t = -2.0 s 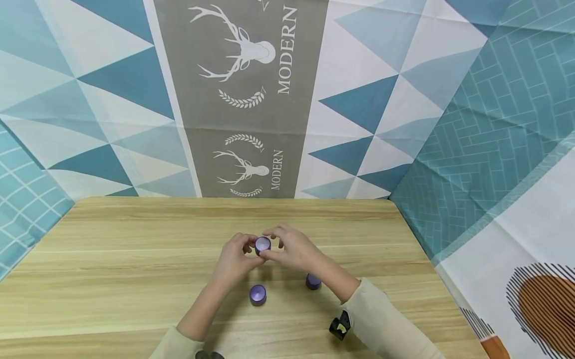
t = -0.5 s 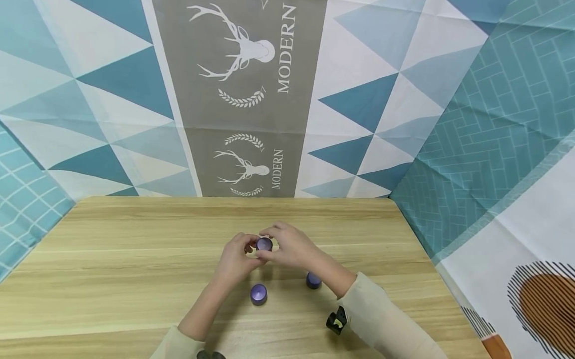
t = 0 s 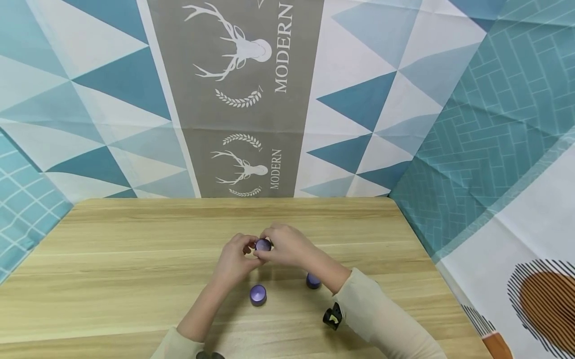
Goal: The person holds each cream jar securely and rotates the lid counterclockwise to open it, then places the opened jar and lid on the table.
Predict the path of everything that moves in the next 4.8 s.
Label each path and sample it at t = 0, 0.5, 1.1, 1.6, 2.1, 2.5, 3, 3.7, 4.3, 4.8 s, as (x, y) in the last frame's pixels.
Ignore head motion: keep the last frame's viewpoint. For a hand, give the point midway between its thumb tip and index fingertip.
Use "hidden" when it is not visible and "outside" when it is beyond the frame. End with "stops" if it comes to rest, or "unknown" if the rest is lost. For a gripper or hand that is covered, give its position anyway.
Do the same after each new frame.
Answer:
purple cream jar body: (261, 250) (256, 249) (254, 245) (248, 246) (248, 249) (249, 250) (250, 252) stops
left hand: (256, 253) (253, 251) (250, 250) (243, 251) (243, 254) (244, 255) (244, 257) (242, 259) (242, 258) (245, 249)
right hand: (253, 251) (253, 249) (260, 245) (260, 247) (259, 249) (256, 252) (258, 254) (260, 255) (261, 253) (267, 242)

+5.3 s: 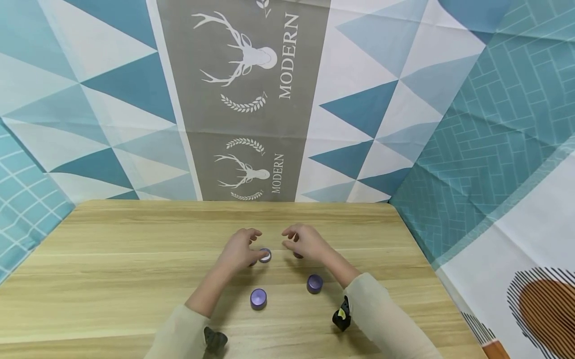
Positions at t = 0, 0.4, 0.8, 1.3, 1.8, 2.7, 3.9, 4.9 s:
purple cream jar with lid: (298, 254) (298, 254) (298, 254) (298, 254) (298, 254) (301, 249) (299, 246) (293, 244)
left hand: (258, 246) (266, 245) (274, 247) (285, 251) (289, 253) (291, 255) (289, 253) (284, 251)
right hand: (277, 241) (288, 241) (298, 244) (302, 250) (300, 251) (298, 254) (291, 248) (284, 246)

